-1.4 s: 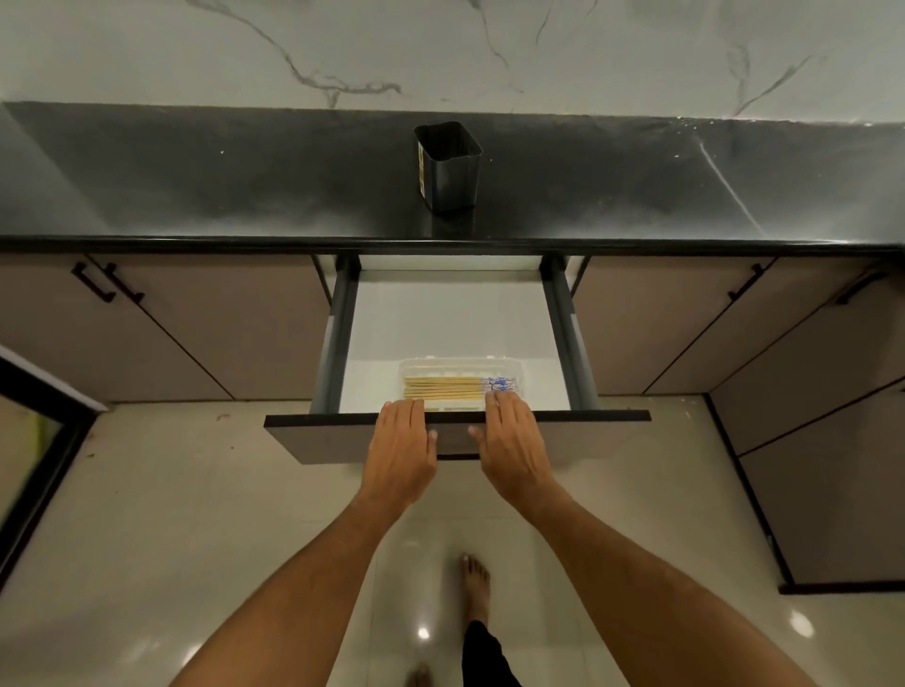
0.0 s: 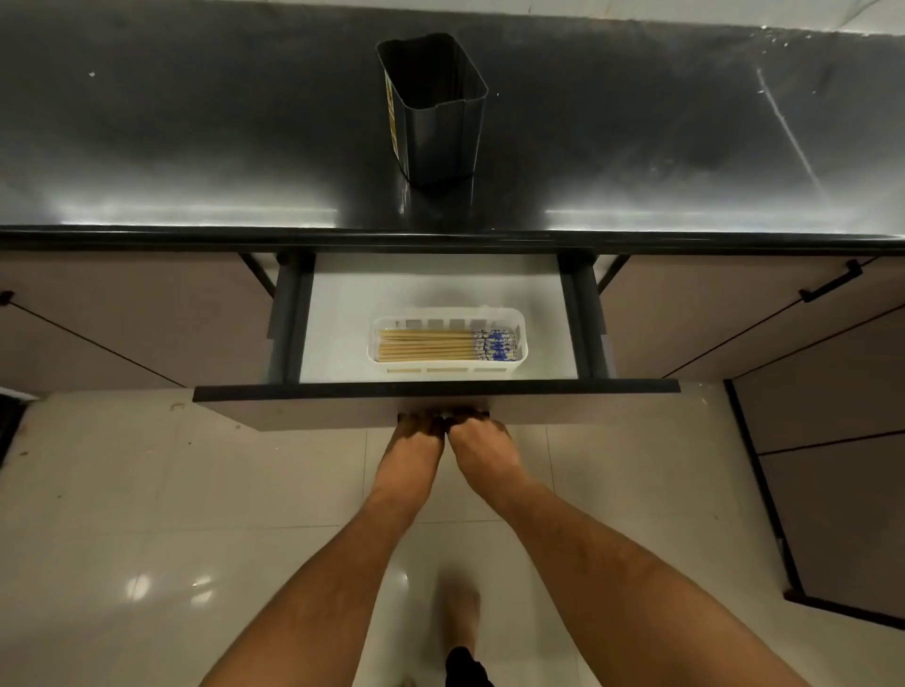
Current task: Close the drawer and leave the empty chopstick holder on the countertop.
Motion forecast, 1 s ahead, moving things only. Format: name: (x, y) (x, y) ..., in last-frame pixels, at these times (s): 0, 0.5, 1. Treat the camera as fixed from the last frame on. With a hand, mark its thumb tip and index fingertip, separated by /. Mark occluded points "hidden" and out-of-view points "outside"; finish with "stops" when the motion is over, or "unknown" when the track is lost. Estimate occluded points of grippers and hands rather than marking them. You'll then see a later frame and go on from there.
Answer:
kitchen drawer with brown front: (440, 397) (439, 305) (439, 281)
left hand: (427, 461)/(439, 434) (426, 351)/(433, 351) (426, 309)/(431, 292)
right hand: (460, 441)/(453, 433) (454, 344)/(448, 347) (454, 309)/(448, 296)

